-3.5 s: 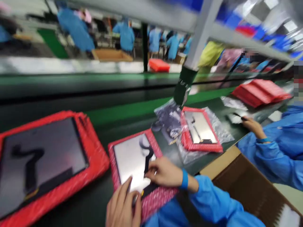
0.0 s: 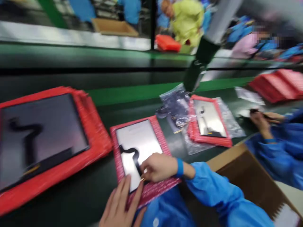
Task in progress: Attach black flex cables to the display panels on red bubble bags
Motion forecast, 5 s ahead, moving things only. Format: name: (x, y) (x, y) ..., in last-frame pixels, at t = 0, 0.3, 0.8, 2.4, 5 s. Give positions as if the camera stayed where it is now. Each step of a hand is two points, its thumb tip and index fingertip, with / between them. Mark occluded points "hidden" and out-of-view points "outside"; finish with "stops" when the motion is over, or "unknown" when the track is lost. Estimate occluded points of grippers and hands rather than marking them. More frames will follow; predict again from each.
display panel on pink-red bubble bag: (141, 151) (141, 151) (141, 151) (142, 158) hidden
black flex cable: (135, 158) (141, 158) (143, 159) (140, 152) hidden
left hand: (138, 217)/(142, 188) (158, 218)/(148, 186) outside/(149, 188) unknown
right hand: (143, 184)/(145, 184) (151, 183)/(155, 185) (153, 183)/(157, 185) (147, 136)/(151, 140) unknown

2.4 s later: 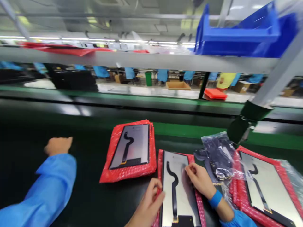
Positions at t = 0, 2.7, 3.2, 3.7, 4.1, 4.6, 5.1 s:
thick stack of panels in red bubble bags: (131, 149) hidden (151, 133) (158, 125) (157, 127) (155, 129) (159, 120)

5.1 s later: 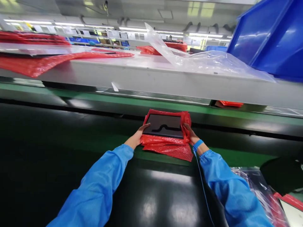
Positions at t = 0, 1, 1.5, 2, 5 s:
thick stack of panels in red bubble bags: (167, 131) (160, 141) (157, 144) (159, 136) (141, 123)
thin stack of panels in red bubble bags: (291, 211) (291, 211) hidden hidden outside
left hand: (151, 125)/(155, 127) (147, 131)/(150, 134) (145, 134)/(146, 139) (145, 127)/(148, 129) outside/(245, 213)

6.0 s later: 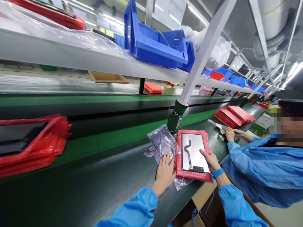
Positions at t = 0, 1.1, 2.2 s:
thin stack of panels in red bubble bags: hidden (144, 201) (125, 208)
left hand: (176, 171)/(174, 158) (137, 185)/(130, 176) (106, 191)/(94, 186)

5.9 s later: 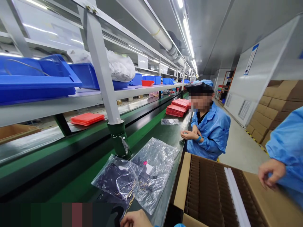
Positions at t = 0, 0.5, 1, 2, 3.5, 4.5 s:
black flex cable: (118, 213) (117, 219) (131, 204) outside outside outside

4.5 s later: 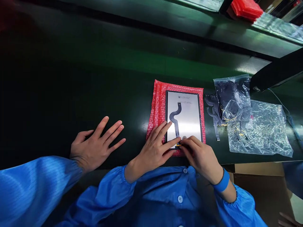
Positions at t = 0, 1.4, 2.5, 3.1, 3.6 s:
black flex cable: (174, 120) (176, 120) (172, 115) (178, 118) (186, 123)
right hand: (183, 147)/(180, 145) (185, 132)/(182, 131) (175, 123)/(177, 118) (173, 129)/(174, 125) (176, 138)/(177, 135)

